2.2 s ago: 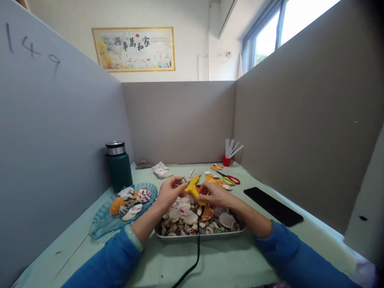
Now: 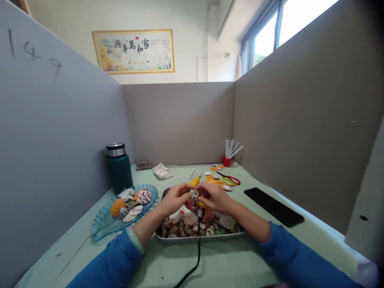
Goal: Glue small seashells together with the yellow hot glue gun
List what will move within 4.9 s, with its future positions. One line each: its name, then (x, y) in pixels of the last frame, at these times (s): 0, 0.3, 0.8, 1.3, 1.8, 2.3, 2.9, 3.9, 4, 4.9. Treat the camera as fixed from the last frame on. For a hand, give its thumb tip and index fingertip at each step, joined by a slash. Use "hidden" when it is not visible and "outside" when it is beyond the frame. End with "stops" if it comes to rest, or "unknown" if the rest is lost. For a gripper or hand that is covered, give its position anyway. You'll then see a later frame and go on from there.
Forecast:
left hand: (196, 193)/(196, 190) (195, 193)/(196, 189) (194, 193)/(197, 183) (195, 194)/(195, 182) (196, 196)/(198, 186) (195, 194)/(194, 189) (191, 189)/(195, 185) (192, 193)/(199, 188) (193, 192)/(200, 189) (195, 198)/(202, 195)
right hand: (197, 199)/(196, 194) (197, 198)/(196, 193) (197, 194)/(197, 190) (197, 195)/(197, 190) (197, 197)/(198, 192) (198, 195)/(198, 192) (199, 191)/(198, 191) (198, 196)/(192, 188) (197, 196)/(192, 189) (197, 201)/(190, 189)

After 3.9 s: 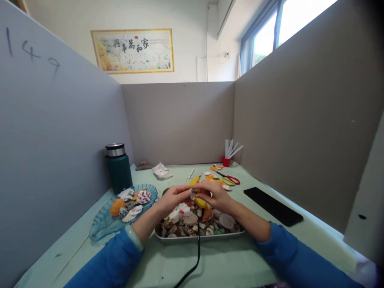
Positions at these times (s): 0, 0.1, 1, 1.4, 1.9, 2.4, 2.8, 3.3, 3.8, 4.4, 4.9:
left hand: (192, 192)/(199, 188) (192, 192)/(199, 189) (195, 198)/(202, 194) (197, 200)/(201, 194) (196, 197)/(200, 193) (196, 198)/(200, 193) (194, 200)/(198, 199) (195, 196)/(200, 190) (197, 195)/(200, 188) (197, 199)/(196, 191) (197, 200)/(195, 191)
right hand: (197, 196)/(192, 188) (197, 196)/(192, 189) (196, 201)/(190, 189) (196, 200)/(191, 190) (196, 202)/(192, 190) (196, 203)/(194, 192) (195, 205)/(195, 194) (196, 199)/(194, 189) (198, 191)/(195, 187) stops

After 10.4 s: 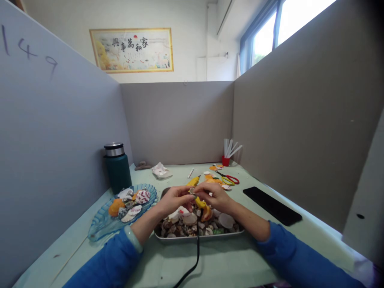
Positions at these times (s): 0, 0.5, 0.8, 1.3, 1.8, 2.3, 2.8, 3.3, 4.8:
small green and white seashell cluster: (193, 191) (192, 192) (193, 191) (198, 193) (198, 193) (198, 196) (195, 196) (200, 197) (199, 202)
left hand: (195, 198)/(199, 191) (196, 196)/(198, 188) (196, 196)/(198, 189) (195, 198)/(196, 188) (197, 201)/(197, 188) (196, 202)/(197, 187) (196, 203)/(197, 193) (198, 207)/(199, 191) (196, 198)/(193, 192)
right hand: (197, 194)/(195, 195) (198, 194)/(194, 191) (198, 190)/(199, 192) (201, 185)/(202, 189) (201, 185)/(201, 189) (201, 188)/(198, 189) (201, 188)/(199, 190) (200, 189)/(196, 192) (198, 193)/(198, 196)

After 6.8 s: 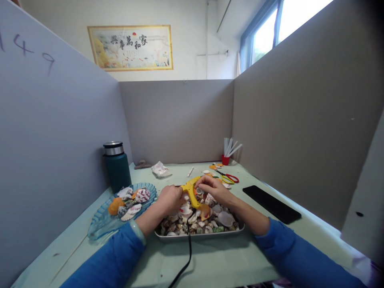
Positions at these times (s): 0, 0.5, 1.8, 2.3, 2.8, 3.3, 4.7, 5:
white scallop shell: hidden hidden (189, 194) (192, 194) (193, 194) (194, 194) (194, 206) (193, 210)
left hand: (184, 199)/(181, 197) (186, 195)/(181, 198) (189, 194)/(188, 183) (191, 195)/(190, 179) (195, 197)/(194, 181) (191, 191)/(190, 192) (194, 198)/(193, 198) (195, 197)/(193, 201)
right hand: (198, 186)/(198, 187) (197, 189)/(197, 191) (197, 195)/(198, 197) (198, 195)/(198, 196) (199, 193)/(198, 195) (198, 193)/(198, 195) (196, 199)/(197, 200) (198, 200)/(198, 202)

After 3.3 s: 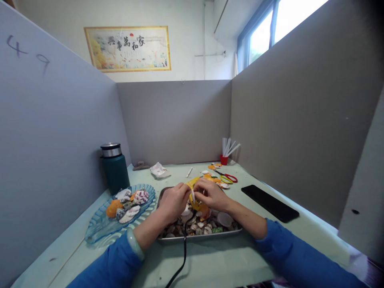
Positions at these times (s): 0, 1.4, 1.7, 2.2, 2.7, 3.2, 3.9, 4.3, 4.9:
small green and white seashell cluster: hidden hidden hidden hidden hidden (195, 208) (192, 193) stops
white scallop shell: (193, 194) (193, 207) (192, 211) (197, 218) (196, 219) (201, 209) (196, 196) (198, 196) (199, 201)
left hand: (189, 191)/(189, 193) (193, 199)/(192, 199) (194, 198)/(191, 202) (192, 196)/(188, 200) (192, 197)/(187, 202) (191, 191)/(189, 200) (196, 197)/(192, 189) (195, 197)/(194, 188) (195, 198)/(193, 192)
right hand: (196, 194)/(196, 195) (195, 200)/(196, 201) (197, 201)/(197, 203) (196, 200)/(197, 205) (207, 224)/(200, 224) (196, 198)/(197, 201) (198, 186)/(199, 189) (198, 187)/(198, 189) (195, 192)/(195, 190)

